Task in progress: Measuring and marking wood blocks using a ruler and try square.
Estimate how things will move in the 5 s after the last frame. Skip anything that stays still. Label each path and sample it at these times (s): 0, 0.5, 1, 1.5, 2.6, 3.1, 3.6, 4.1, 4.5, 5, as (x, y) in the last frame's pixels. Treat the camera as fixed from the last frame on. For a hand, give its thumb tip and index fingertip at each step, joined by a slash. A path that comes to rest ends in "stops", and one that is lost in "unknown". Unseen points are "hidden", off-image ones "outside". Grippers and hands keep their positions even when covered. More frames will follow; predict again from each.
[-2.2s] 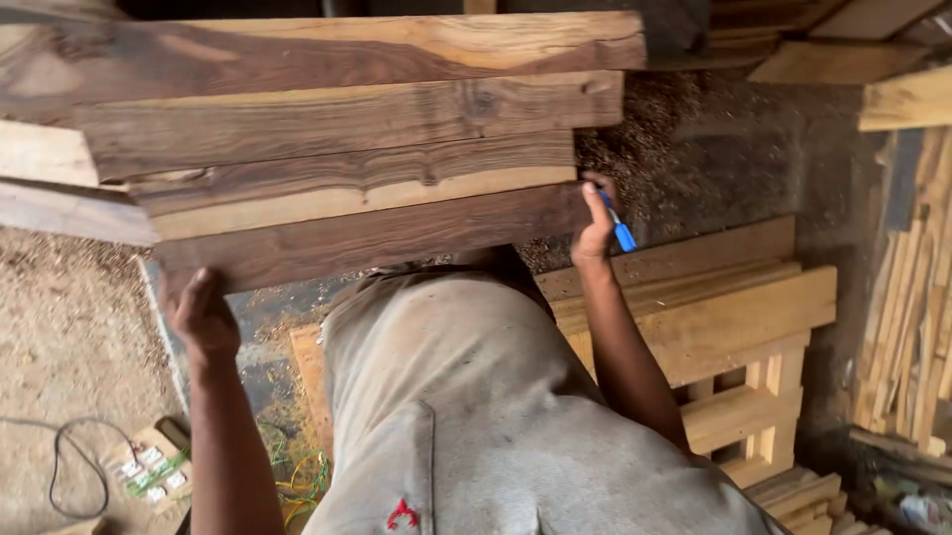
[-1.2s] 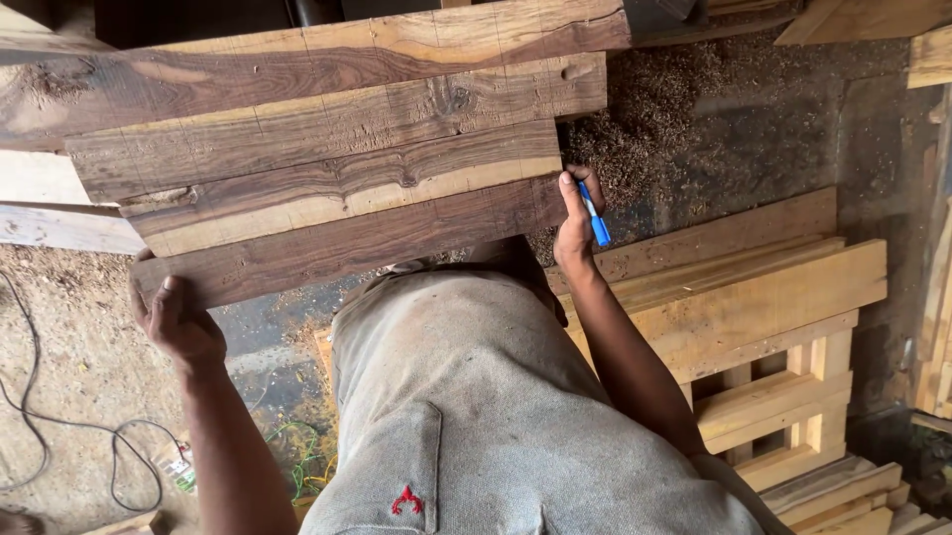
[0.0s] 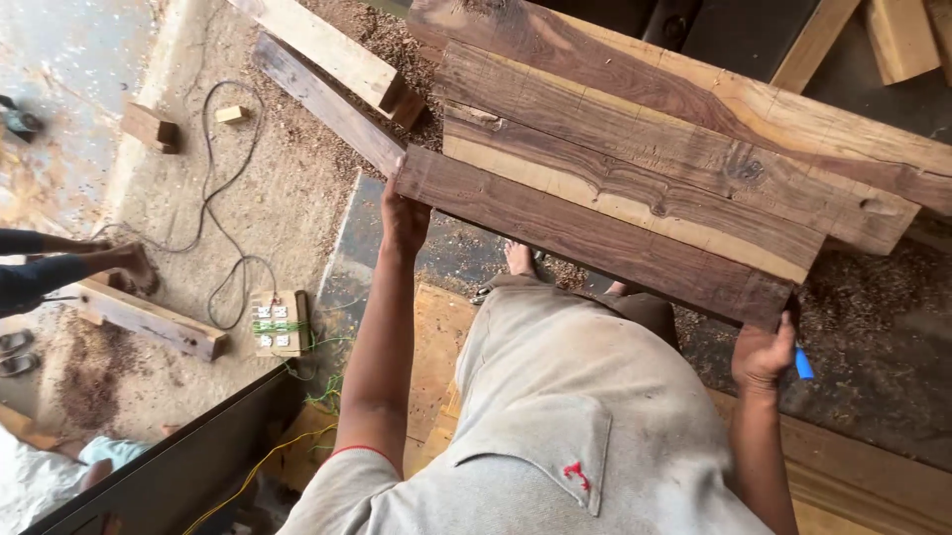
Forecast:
dark brown wood block: (592, 238) (584, 233) (572, 234) (573, 238) (578, 234) (583, 228) (581, 227) (561, 216) stops
blue and white pen: (800, 357) (740, 347) (733, 347) (739, 358) (740, 352) (748, 345) stops
right hand: (789, 315)/(785, 279) (702, 309)/(737, 290) (691, 311)/(725, 289) (695, 322)/(733, 299) (710, 314)/(741, 293) (716, 304)/(736, 289) (705, 308)/(738, 292) (718, 308)/(744, 289) (714, 307)/(748, 281) (718, 307)/(740, 288)

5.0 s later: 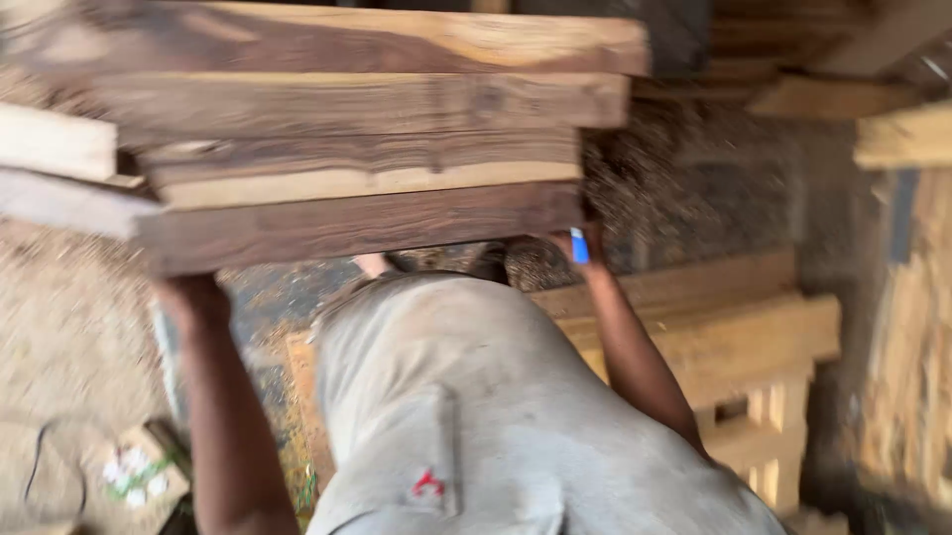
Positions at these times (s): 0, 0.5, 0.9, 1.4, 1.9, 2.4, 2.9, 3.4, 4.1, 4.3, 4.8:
dark brown wood block: (364, 226) (389, 207) (374, 221) (374, 225) (370, 231) (369, 233) (385, 232) (403, 229) (442, 218) (442, 222) (435, 243)
blue and white pen: (579, 244) (587, 237) (590, 240) (594, 243) (590, 244) (593, 248) (604, 247) (624, 240) (682, 215) (661, 193) (698, 70)
left hand: (150, 252)/(169, 224) (161, 259)/(178, 226) (171, 254)/(189, 225) (169, 227)/(196, 212) (169, 218)/(185, 201) (169, 220)/(186, 215) (175, 225)/(189, 229) (181, 222)/(196, 251) (302, 268)/(257, 256) (306, 276)/(220, 244) (241, 303)/(202, 293)
right hand: (542, 229)/(551, 204) (544, 227)/(552, 207) (547, 228)/(560, 194) (547, 235)/(565, 192) (544, 235)/(556, 197) (555, 235)/(566, 194) (564, 233)/(575, 201) (575, 232)/(590, 190) (661, 177)/(669, 167) (635, 160)/(648, 143) (670, 43)/(687, 29)

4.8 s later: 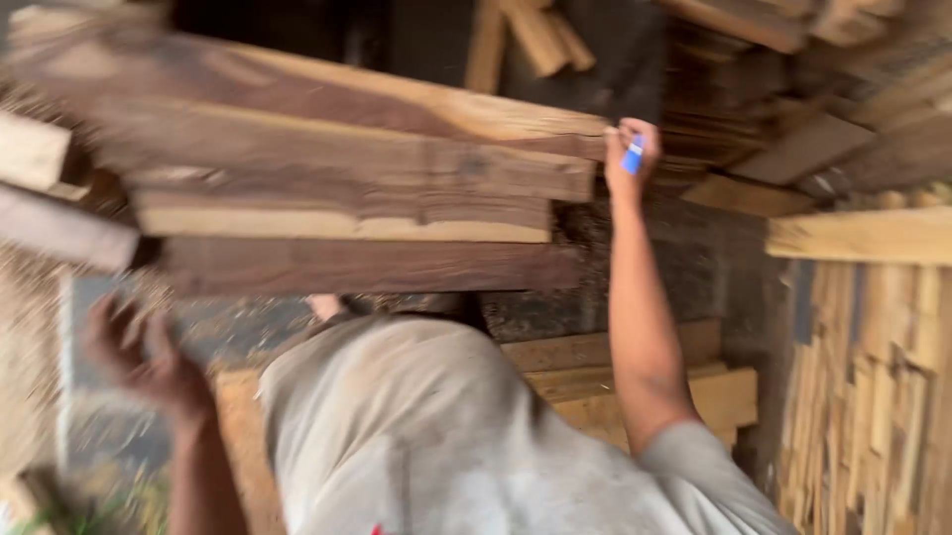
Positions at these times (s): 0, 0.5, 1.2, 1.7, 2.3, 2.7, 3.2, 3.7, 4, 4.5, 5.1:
blue and white pen: (634, 153) (661, 197) (747, 156) (443, 320) (358, 350) (351, 350) (353, 350) (358, 344) (355, 343) (307, 295) (196, 281)
metal try square: hidden hidden (685, 69) (304, 246) (223, 272) (217, 273) (221, 276) (219, 273) (214, 274) (214, 271) (239, 269)
left hand: (158, 320)/(111, 303) (197, 391)/(183, 381) (289, 348)/(295, 336) (341, 332)/(357, 317) (251, 329)/(274, 329) (238, 320)/(268, 325) (241, 322)/(270, 321) (239, 318)/(270, 321) (234, 319)/(265, 320) (233, 318)/(264, 316) (255, 310)/(281, 309)
right hand: (613, 126)/(627, 118) (661, 184)/(657, 180) (693, 130)/(726, 133) (400, 308)/(392, 289) (344, 374)/(324, 355) (330, 369)/(325, 344) (332, 372)/(329, 347) (336, 367)/(334, 341) (334, 367)/(332, 342) (282, 295)/(277, 299) (192, 320)/(204, 316)

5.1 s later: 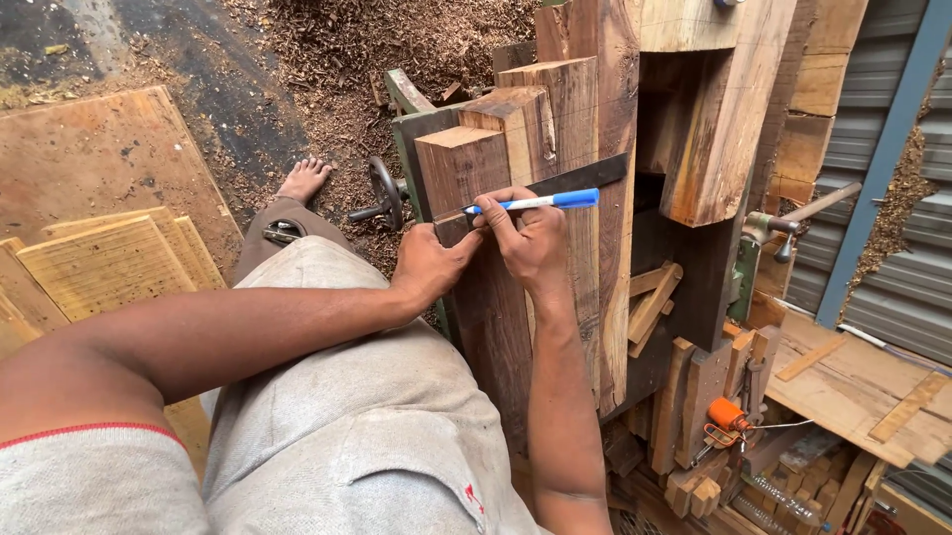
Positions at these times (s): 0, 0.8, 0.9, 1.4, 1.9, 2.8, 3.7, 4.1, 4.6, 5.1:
blue and white pen: (533, 202) (547, 187) (560, 185) (587, 176) (565, 193) (551, 203) (548, 191) (535, 272) (616, 444) (567, 464)
metal try square: (513, 205) (507, 196) (505, 198) (496, 202) (497, 203) (492, 213) (496, 203) (521, 196) (622, 310) (571, 282)
left hand: (480, 231)/(473, 244) (475, 232)/(466, 248) (472, 232)/(463, 244) (460, 236)/(454, 251) (462, 236)/(453, 247) (467, 240)/(453, 252) (464, 235)/(454, 258) (465, 235)/(463, 248) (565, 377)/(570, 334) (499, 319)/(515, 328)
right hand: (484, 198)/(482, 201) (501, 184)/(496, 192) (514, 179)/(509, 185) (544, 165)/(539, 172) (533, 174)/(533, 177) (507, 190)/(504, 202) (529, 170)/(532, 183) (491, 228)/(490, 221) (620, 412)/(611, 402) (579, 432)/(575, 423)

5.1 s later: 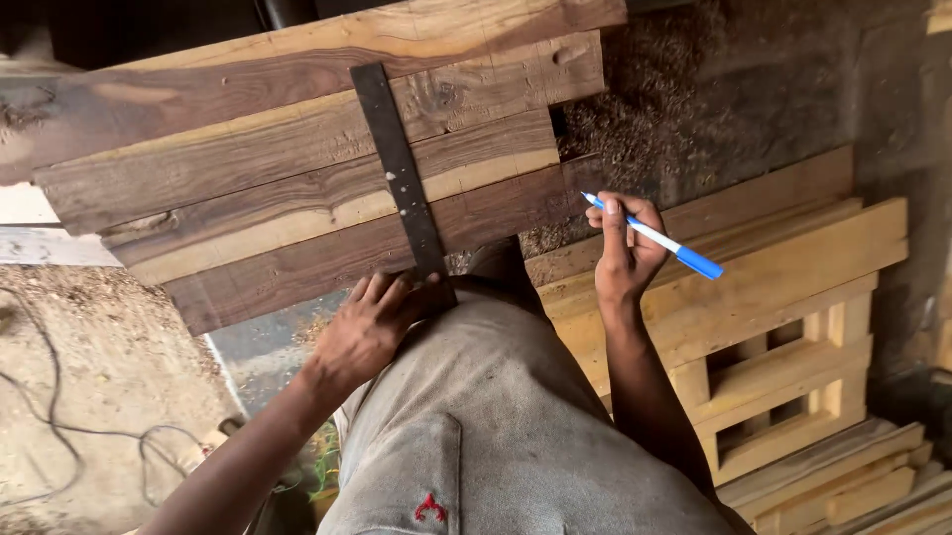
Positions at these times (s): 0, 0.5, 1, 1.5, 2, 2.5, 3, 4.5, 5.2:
blue and white pen: (652, 235) (533, 288) (524, 291) (521, 293) (522, 292) (559, 258) (516, 179) (496, 126) (544, 303)
metal try square: (408, 193) (448, 171) (447, 167) stops
left hand: (415, 316)/(442, 281) (445, 303)/(471, 252) (445, 292)/(475, 247) (451, 297)/(477, 250) (439, 292)/(476, 248) (446, 285)/(474, 245) (444, 285)/(475, 247) (436, 282)/(474, 246) (445, 286)/(473, 249)
right hand: (614, 204)/(606, 199) (488, 290)/(497, 259) (486, 288)/(492, 263) (482, 287)/(492, 269) (485, 286)/(496, 272) (535, 233)/(510, 213) (491, 163)/(479, 143) (468, 134)/(467, 132) (508, 289)/(505, 278)

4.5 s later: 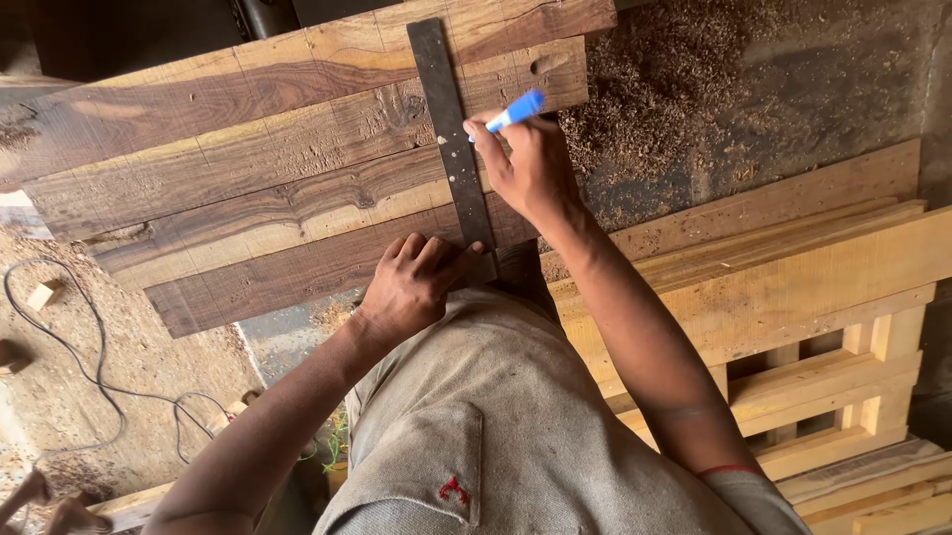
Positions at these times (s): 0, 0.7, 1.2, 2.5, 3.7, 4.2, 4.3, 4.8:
dark brown wood block: (369, 260) (369, 260) (369, 260) (364, 262) (398, 298) (308, 276) (287, 236) (240, 216)
blue and white pen: (506, 117) (557, 305) (642, 233) (637, 167) (646, 228) (691, 165) (673, 134) (570, 126)
metal try square: (458, 160) (463, 161) (250, 76) (610, 123) (654, 179) (734, 103) (696, 101) (412, 153)
left hand: (447, 281)/(483, 245) (457, 285)/(483, 248) (251, 187)/(245, 168) (143, 292)/(172, 320) (208, 375)/(180, 329) (64, 425)/outside (22, 385)/outside (408, 387)/(434, 307)
right hand: (474, 128)/(476, 125) (519, 290)/(516, 278) (626, 221)/(600, 198) (597, 152)/(605, 172) (639, 208)/(630, 209) (663, 142)/(661, 162) (650, 108)/(650, 141) (467, 172)/(511, 108)

